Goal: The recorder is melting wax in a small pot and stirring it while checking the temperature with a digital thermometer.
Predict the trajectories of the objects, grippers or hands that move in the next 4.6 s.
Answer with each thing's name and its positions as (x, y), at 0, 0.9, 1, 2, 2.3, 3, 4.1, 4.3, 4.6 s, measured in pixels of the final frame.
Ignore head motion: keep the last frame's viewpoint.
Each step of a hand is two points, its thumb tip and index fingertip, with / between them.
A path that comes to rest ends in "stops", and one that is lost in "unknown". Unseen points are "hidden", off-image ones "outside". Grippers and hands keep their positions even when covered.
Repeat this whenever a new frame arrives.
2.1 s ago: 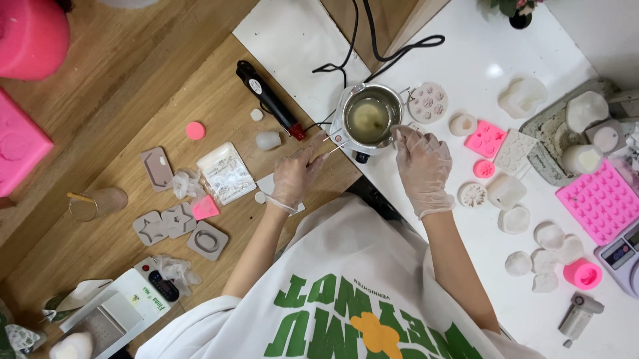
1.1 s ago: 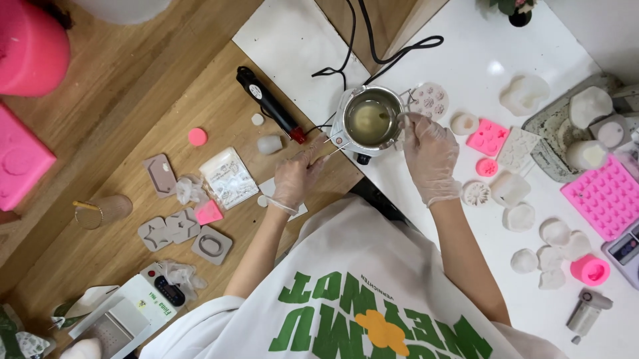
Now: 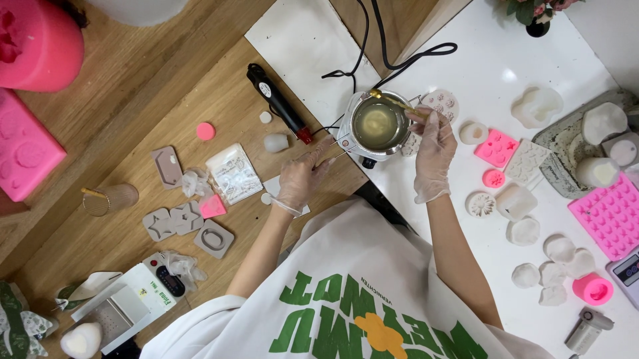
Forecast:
gold metal stirring spoon: (393, 102) (391, 102) (390, 103) (389, 107) (389, 109) (402, 118) (400, 114) (403, 118) (398, 111)
right hand: (435, 111)/(418, 108) (425, 117)/(412, 109) (423, 119)/(410, 110) (425, 118)/(410, 112) (427, 117)/(413, 113) (423, 123)/(412, 123) (408, 112)/(409, 114) (416, 110)/(414, 112) (405, 106)/(408, 110)

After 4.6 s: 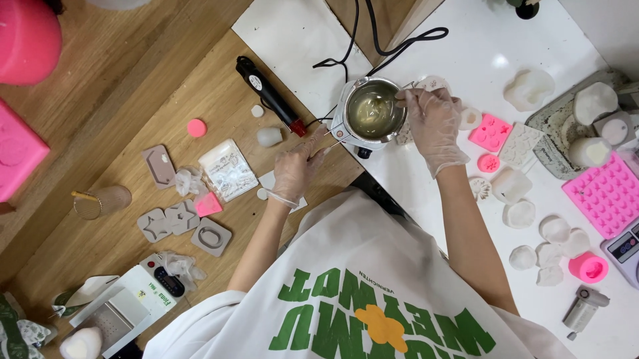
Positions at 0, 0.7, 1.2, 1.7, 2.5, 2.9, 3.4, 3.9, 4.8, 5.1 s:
gold metal stirring spoon: (391, 100) (395, 103) (385, 99) (387, 97) (382, 97) (384, 103) (390, 105) (390, 103) (401, 96) (406, 98)
right hand: (398, 95)/(402, 99) (399, 91)/(402, 97) (390, 92)/(393, 95) (392, 89)/(394, 91) (388, 93)/(391, 96) (392, 94)/(397, 95) (397, 95)/(400, 97) (394, 91)/(399, 93) (424, 89)/(413, 97) (444, 98)/(429, 99)

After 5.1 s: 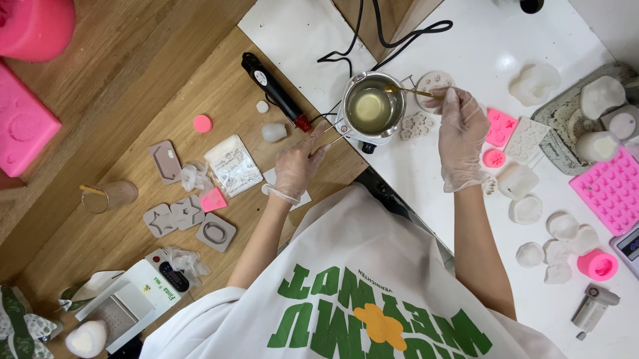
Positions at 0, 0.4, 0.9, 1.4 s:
gold metal stirring spoon: (410, 92) (406, 99) (394, 122) (386, 121)
right hand: (449, 91)/(433, 93) (437, 112)/(428, 112) (408, 137)/(400, 120) (402, 133)/(399, 122)

